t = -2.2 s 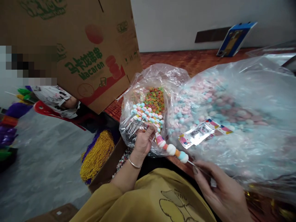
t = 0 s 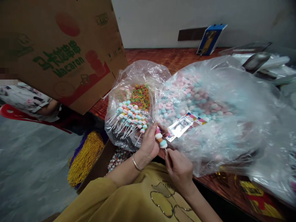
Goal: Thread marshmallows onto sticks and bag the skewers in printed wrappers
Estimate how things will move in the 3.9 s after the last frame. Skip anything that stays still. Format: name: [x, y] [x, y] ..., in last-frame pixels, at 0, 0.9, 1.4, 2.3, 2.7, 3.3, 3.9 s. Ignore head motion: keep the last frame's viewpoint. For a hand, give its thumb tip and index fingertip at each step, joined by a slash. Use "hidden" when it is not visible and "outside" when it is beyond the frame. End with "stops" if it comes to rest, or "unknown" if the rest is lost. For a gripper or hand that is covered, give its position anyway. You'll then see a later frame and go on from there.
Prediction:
marshmallow skewer: [160, 137] [159, 136] [159, 133] [162, 133] [162, 133] [161, 133] [162, 131]
left hand: [157, 120]/[159, 126] [155, 111]/[154, 114] [156, 113]/[157, 120] [160, 114]/[160, 123] [164, 120]/[164, 126] [163, 117]/[161, 120] [162, 116]/[165, 122]
right hand: [166, 153]/[164, 156] [168, 151]/[166, 155] [169, 147]/[165, 148] [169, 148]/[169, 144] [171, 145]/[166, 151] [169, 150]/[162, 152] [172, 145]/[165, 149]

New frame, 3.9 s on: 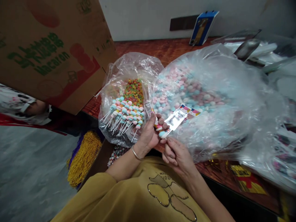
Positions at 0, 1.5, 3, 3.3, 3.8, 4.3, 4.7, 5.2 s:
marshmallow skewer: [157, 125] [156, 120] [156, 124] [159, 124] [159, 125] [161, 125] [171, 121] [168, 122]
printed clear wrapper: [153, 118] [153, 115] [153, 119] [157, 121] [158, 122] [161, 123] [170, 119] [167, 121]
left hand: [156, 111]/[159, 116] [156, 108]/[160, 114] [159, 111]/[160, 114] [165, 113]/[164, 117] [164, 112]/[163, 115] [165, 113]/[165, 115] [171, 130]/[169, 127] [167, 130]/[169, 130]
right hand: [167, 139]/[160, 143] [168, 139]/[162, 145] [166, 141]/[162, 147] [166, 139]/[163, 138] [165, 141]/[162, 145] [169, 138]/[165, 144] [178, 135]/[172, 140] [176, 139]/[171, 140]

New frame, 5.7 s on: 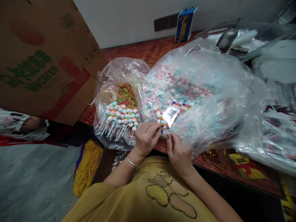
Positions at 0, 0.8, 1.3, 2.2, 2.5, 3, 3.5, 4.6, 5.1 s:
marshmallow skewer: [160, 120] [159, 120] [156, 122] [154, 119] [155, 121] [155, 118] [157, 118] [156, 123] [178, 143]
printed clear wrapper: [160, 120] [158, 119] [155, 122] [154, 119] [155, 121] [155, 118] [156, 117] [156, 123] [178, 143]
left hand: [161, 130]/[161, 126] [157, 128]/[159, 129] [162, 135]/[163, 137] [163, 123]/[164, 123] [167, 129]/[169, 136] [164, 127]/[165, 133] [161, 127]/[164, 128] [166, 138]/[167, 137] [184, 157]/[181, 161]
right hand: [168, 137]/[166, 138] [167, 136]/[167, 139] [168, 134]/[164, 137] [165, 135]/[162, 140] [167, 135]/[163, 139] [165, 137]/[163, 144] [165, 136]/[162, 142] [164, 135]/[162, 137] [205, 164]/[202, 166]

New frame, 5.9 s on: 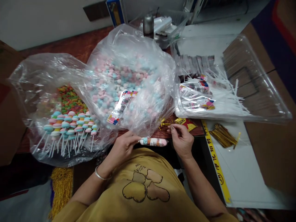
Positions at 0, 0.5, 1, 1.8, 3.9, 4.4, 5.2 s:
marshmallow skewer: [152, 142] [158, 141] [162, 133] [159, 119] [39, 193] hidden hidden
printed clear wrapper: [153, 142] [158, 141] [163, 133] [159, 118] [37, 191] hidden hidden
gold twist tie: [166, 125] [170, 123] [153, 135] [152, 129] [42, 204] hidden hidden
left hand: [138, 140]/[145, 142] [142, 140]/[147, 142] [147, 137]/[152, 137] [152, 129]/[149, 130] unknown
right hand: [171, 127]/[171, 125] [173, 129]/[170, 127] [159, 143]/[152, 142] [156, 130]/[152, 133] [50, 200]/[49, 203] [130, 164]/[131, 166] [127, 100]/[126, 97]

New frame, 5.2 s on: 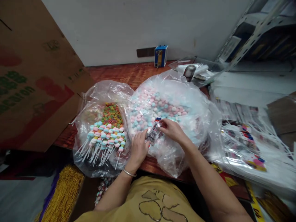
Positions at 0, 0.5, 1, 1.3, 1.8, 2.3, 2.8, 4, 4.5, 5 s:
printed clear wrapper: [154, 131] [154, 131] [167, 131] [159, 138] [156, 140] [150, 141] [115, 149] [108, 149] [112, 145] [116, 140]
left hand: [147, 141]/[148, 130] [147, 139]/[147, 129] [168, 139]/[170, 132] [164, 135]/[160, 137] [155, 134]/[153, 138] [149, 135]/[148, 138] [111, 147]/[114, 149] [108, 143]/[108, 147] [115, 141]/[114, 142] [117, 131]/[118, 135]
right hand: [160, 128]/[159, 125] [162, 120]/[162, 123] [174, 127]/[175, 128] [169, 139]/[171, 140] [165, 141]/[170, 150] [158, 146]/[157, 141] [139, 148]/[140, 146] [159, 164]/[150, 158] [164, 169]/[156, 161] [156, 170]/[152, 173]

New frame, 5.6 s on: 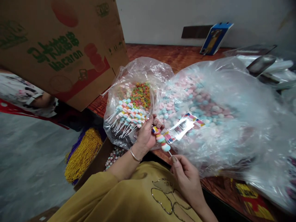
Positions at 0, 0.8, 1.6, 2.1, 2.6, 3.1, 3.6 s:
printed clear wrapper: [150, 121] [155, 122] [157, 122] [158, 120] stops
marshmallow skewer: [160, 138] [162, 134] [163, 132] stops
left hand: [153, 113]/[155, 117] [163, 117]/[163, 121] [162, 115]/[165, 118] [165, 116]/[166, 115] [169, 115]/[168, 119] [170, 117]/[171, 119] [165, 116]/[168, 118]
right hand: [174, 159]/[170, 162] [167, 154]/[166, 155] [169, 151]/[167, 149] [174, 147]/[170, 151] [171, 151]/[168, 149] [171, 148]/[168, 153] [171, 149]/[163, 155]

